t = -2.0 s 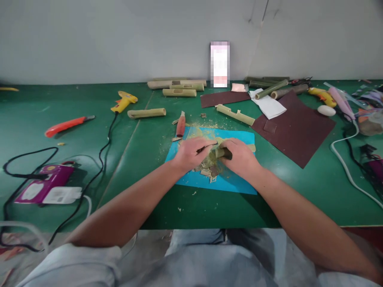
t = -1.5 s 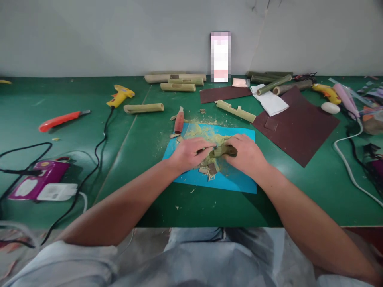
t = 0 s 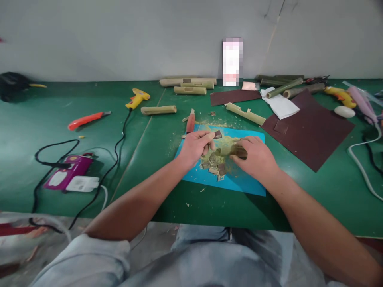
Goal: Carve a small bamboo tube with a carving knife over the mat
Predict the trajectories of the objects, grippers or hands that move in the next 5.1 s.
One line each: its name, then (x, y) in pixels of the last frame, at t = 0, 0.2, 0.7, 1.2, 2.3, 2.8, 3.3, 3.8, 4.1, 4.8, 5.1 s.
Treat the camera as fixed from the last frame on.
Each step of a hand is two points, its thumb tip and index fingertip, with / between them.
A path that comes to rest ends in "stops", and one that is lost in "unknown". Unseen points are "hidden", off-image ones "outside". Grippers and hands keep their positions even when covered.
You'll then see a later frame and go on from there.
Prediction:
short green bamboo tube: (232, 150) (234, 152) (236, 151) (237, 156) (238, 157) (238, 158) (237, 157) (232, 152) stops
small folded brown sandpaper piece: (217, 135) (217, 136) (217, 138) (226, 151) (224, 150) (225, 151) (222, 153) (211, 141) (213, 144) stops
left hand: (215, 133)/(214, 145) (214, 133)/(214, 143) (215, 135)/(216, 142) (227, 147)/(221, 156) (231, 157)/(231, 145) (232, 159)/(230, 149) (227, 153)/(229, 154) (216, 141)/(218, 138) (220, 145)/(221, 143) (221, 146)/(225, 145) (222, 144)/(226, 143)
right hand: (233, 155)/(236, 151) (240, 155)/(241, 153) (234, 152)/(236, 153) (230, 154)/(227, 146) (232, 155)/(231, 150) (233, 158)/(234, 154) (232, 155)/(234, 159) (238, 157)/(240, 156) (238, 155)/(239, 152) (237, 158)/(239, 157) (234, 159)/(236, 158)

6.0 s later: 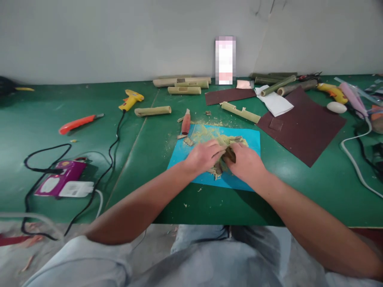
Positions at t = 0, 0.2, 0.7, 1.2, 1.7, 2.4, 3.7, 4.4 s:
small folded brown sandpaper piece: (217, 152) (215, 148) (218, 152) (216, 149) (212, 143) (211, 141) (218, 151) (219, 153)

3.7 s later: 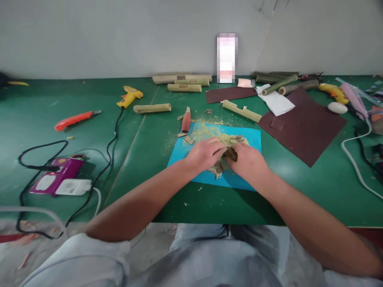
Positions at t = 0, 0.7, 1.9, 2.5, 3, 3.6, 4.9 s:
small folded brown sandpaper piece: (218, 151) (219, 153) hidden (213, 148) (215, 149) (216, 147) (212, 142)
left hand: (225, 148)/(228, 148) (222, 146)/(227, 144) (223, 151)/(228, 149) (213, 139)/(217, 136) (218, 144)/(223, 141) (220, 141)/(225, 139) (216, 138)/(221, 135)

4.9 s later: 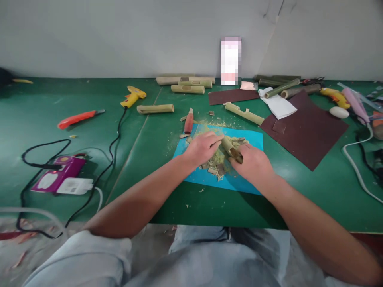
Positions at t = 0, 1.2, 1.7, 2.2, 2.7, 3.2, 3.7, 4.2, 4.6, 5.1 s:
small folded brown sandpaper piece: (215, 143) (219, 147) (218, 148) (217, 149) (218, 151) (217, 149) (217, 147) (220, 153) (213, 140) (213, 143)
left hand: (219, 139)/(224, 136) (223, 143)/(227, 143) (223, 143)/(228, 143) (221, 142)/(226, 140) (224, 144)/(228, 143) (223, 145)/(228, 143) (223, 145)/(228, 142) (224, 146)/(230, 143) (219, 141)/(224, 138) (220, 142)/(225, 139)

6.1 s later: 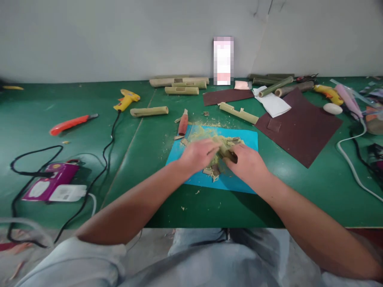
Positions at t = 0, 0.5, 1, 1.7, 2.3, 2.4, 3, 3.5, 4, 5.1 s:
small folded brown sandpaper piece: (212, 151) (205, 141) (208, 145) (205, 143) (209, 146) (209, 146) (208, 145) (210, 146) (210, 147) (212, 144)
left hand: (218, 147)/(222, 145) (210, 140)/(215, 136) (213, 142)/(217, 137) (211, 143)/(212, 145) (214, 147)/(214, 144) (214, 147)/(216, 140) (215, 147)/(218, 142) (216, 147)/(221, 143) (215, 146)/(223, 138) (214, 145)/(222, 132)
right hand: (227, 157)/(230, 158) (228, 158)/(230, 158) (228, 153)/(227, 146) (233, 153)/(225, 147) (233, 154)/(225, 149) (232, 153)/(226, 149) (224, 153)/(223, 148) (224, 154)/(223, 151) stops

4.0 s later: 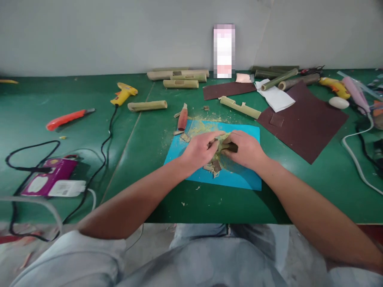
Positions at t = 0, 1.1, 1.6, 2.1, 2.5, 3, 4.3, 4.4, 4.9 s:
short green bamboo tube: (227, 147) (227, 148) (224, 147) (226, 150) (228, 146) (228, 147) (231, 152) (231, 151) (234, 152)
small folded brown sandpaper piece: (212, 143) (213, 141) (204, 135) (205, 140) (204, 138) (204, 133) (220, 145) (220, 145) (215, 148)
left hand: (217, 143)/(225, 134) (215, 141)/(223, 128) (210, 134)/(215, 122) (210, 137)/(215, 137) (210, 137)/(213, 136) (208, 137)/(210, 124) (224, 148)/(222, 148) (225, 148)/(223, 147) (225, 152)/(223, 148)
right hand: (225, 150)/(225, 147) (224, 152)/(225, 148) (222, 151)/(224, 147) (230, 153)/(227, 145) (234, 149)/(231, 141) (231, 151)/(230, 144) (223, 154)/(218, 140) (223, 153)/(219, 141) (226, 149)/(224, 150)

